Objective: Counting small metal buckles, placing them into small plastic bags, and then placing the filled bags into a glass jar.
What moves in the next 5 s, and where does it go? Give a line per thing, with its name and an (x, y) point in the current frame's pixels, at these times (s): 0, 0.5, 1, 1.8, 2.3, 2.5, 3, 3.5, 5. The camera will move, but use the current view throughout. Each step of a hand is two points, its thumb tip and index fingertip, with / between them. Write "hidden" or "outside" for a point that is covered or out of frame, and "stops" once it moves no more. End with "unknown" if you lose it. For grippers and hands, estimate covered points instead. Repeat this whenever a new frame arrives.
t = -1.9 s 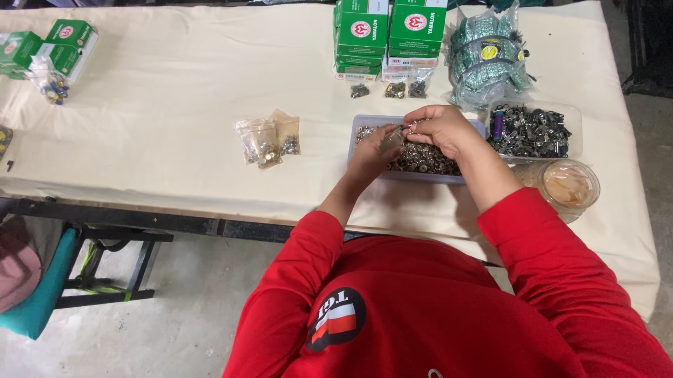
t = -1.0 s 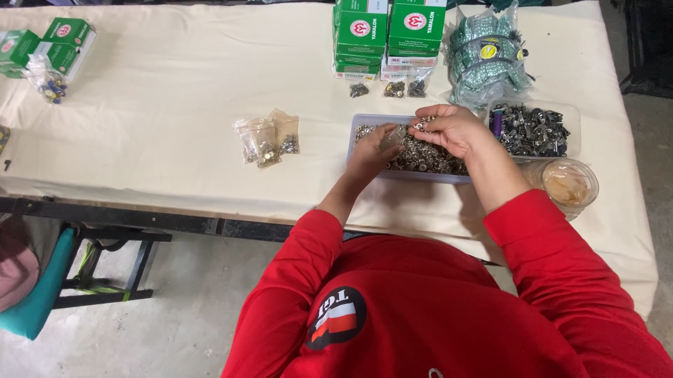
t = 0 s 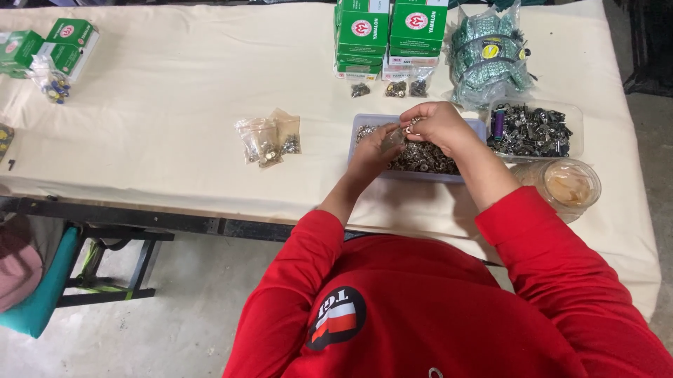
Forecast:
handful of small metal buckles: (413, 124) (428, 124) (413, 124) (412, 123) (415, 125) (419, 123) (410, 125) (423, 123) (408, 130)
right hand: (412, 128)/(403, 116) (429, 125)/(421, 112) (408, 130)/(402, 118) (406, 131)/(401, 117) (416, 122)/(411, 111) (421, 127)/(414, 113) (410, 129)/(403, 119) (423, 122)/(417, 112) (410, 133)/(402, 122)

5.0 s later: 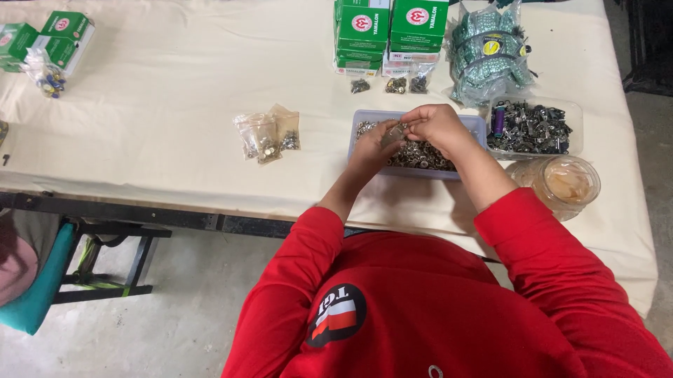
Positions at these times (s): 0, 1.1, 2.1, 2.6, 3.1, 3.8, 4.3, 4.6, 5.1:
handful of small metal buckles: hidden hidden hidden hidden (428, 126) (421, 119) (411, 124) (426, 120) (409, 123)
right hand: (411, 130)/(403, 119) (411, 132)/(399, 114) (413, 121)/(397, 111) (421, 142)/(416, 140) (431, 124)/(426, 114) (420, 118)/(414, 106) (417, 127)/(406, 116) (423, 114)/(416, 104) (414, 124)/(404, 115)

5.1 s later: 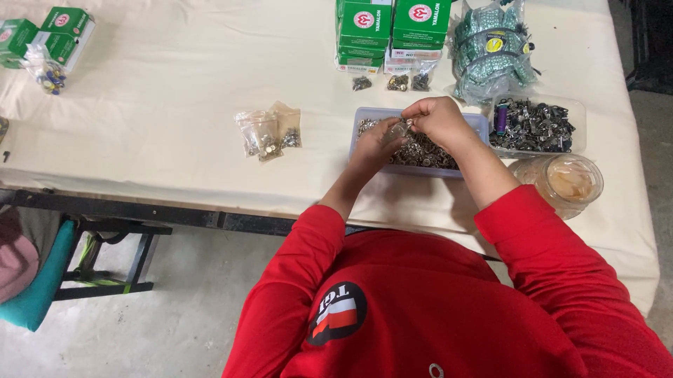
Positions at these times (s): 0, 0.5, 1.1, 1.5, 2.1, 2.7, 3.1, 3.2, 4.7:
handful of small metal buckles: (410, 122) (424, 115) (416, 119) hidden hidden hidden hidden hidden hidden
handful of small metal buckles: hidden hidden hidden (424, 135) (432, 130) (412, 121) (413, 121) (411, 119) (407, 121)
right hand: (416, 122)/(406, 113) (424, 120)/(413, 107) (420, 118)/(413, 106) (426, 137)/(419, 131) (432, 127)/(428, 118) (413, 122)/(406, 112) (415, 121)/(407, 109) (413, 121)/(403, 110) (410, 122)/(399, 113)

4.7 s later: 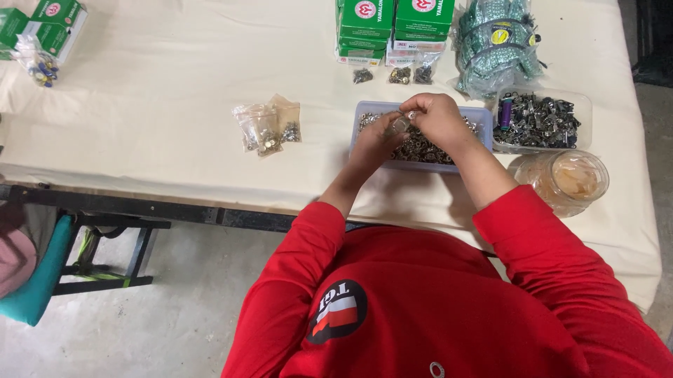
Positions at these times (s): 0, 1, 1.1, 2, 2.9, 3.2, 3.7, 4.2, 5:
small clear zip bag: (397, 126) (400, 127) (399, 126) (421, 135) (241, 129) (240, 130) (244, 127) stops
left hand: (409, 135)/(402, 110) (411, 135)/(403, 112) (411, 135)/(404, 114) (425, 157)/(426, 149) (241, 143)/(246, 134) (229, 144)/(237, 151) (227, 138)/(222, 127) (232, 123)/(199, 113) (455, 193)/(458, 152)
right hand: (413, 116)/(402, 108) (457, 73)/(407, 72) (423, 87)/(406, 78) (418, 115)/(415, 111) (481, 197)/(469, 177) (495, 205)/(485, 186) (606, 164)/(608, 161) (567, 145)/(572, 160) (507, 161)/(507, 153)

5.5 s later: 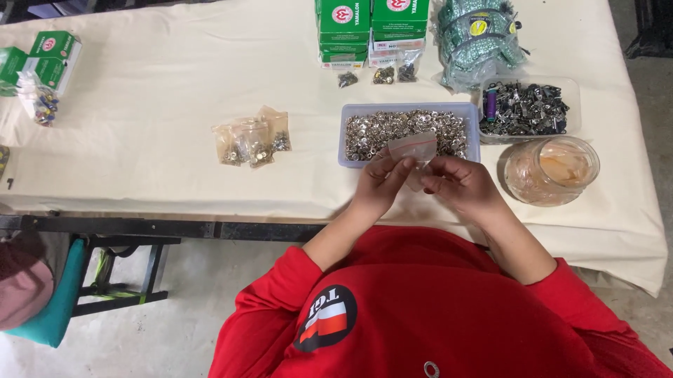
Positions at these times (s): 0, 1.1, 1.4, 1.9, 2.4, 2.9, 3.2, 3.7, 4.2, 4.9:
small clear zip bag: (414, 158) (398, 156) (401, 161) (406, 168) (406, 172) (408, 188) (406, 198) (385, 224) (399, 185) (371, 120)
left hand: (416, 161)/(422, 159) (381, 144)/(403, 131) (399, 153)/(405, 148) (407, 162)/(414, 152) (401, 163)/(410, 159) (411, 181)/(418, 168) (411, 191)/(418, 181) (400, 217)/(414, 199) (393, 199)/(403, 180) (380, 125)/(368, 104)
right hand: (425, 180)/(424, 170) (421, 170)/(416, 174) (431, 170)/(427, 154) (414, 172)/(409, 160) (416, 174)/(414, 162) (410, 191)/(403, 184) (410, 191)/(402, 187) (394, 214)/(401, 225) (417, 165)/(409, 164) (412, 148)/(405, 137)

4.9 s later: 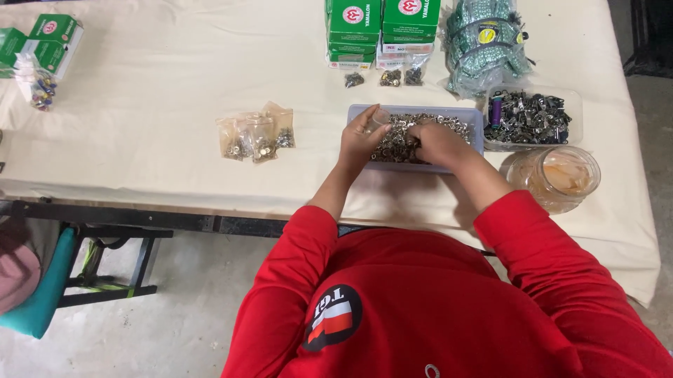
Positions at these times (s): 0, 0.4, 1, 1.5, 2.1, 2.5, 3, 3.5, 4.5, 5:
small clear zip bag: (379, 121) (384, 126) (388, 130) stops
handful of small metal buckles: (413, 142) (428, 135) (424, 125) (417, 120) (425, 117) (414, 119) (422, 116) (410, 113) (406, 118) (421, 116)
left hand: (388, 126)/(376, 104) (394, 133)/(384, 108) (398, 141)/(390, 114) stops
right hand: (418, 150)/(410, 139) (426, 131)/(426, 122) (430, 123)/(429, 113) (418, 122)/(414, 111) (422, 114)/(418, 105) (415, 122)/(409, 110) (417, 113)/(413, 104) (402, 120)/(400, 111) (406, 121)/(399, 110) (420, 118)/(413, 106)

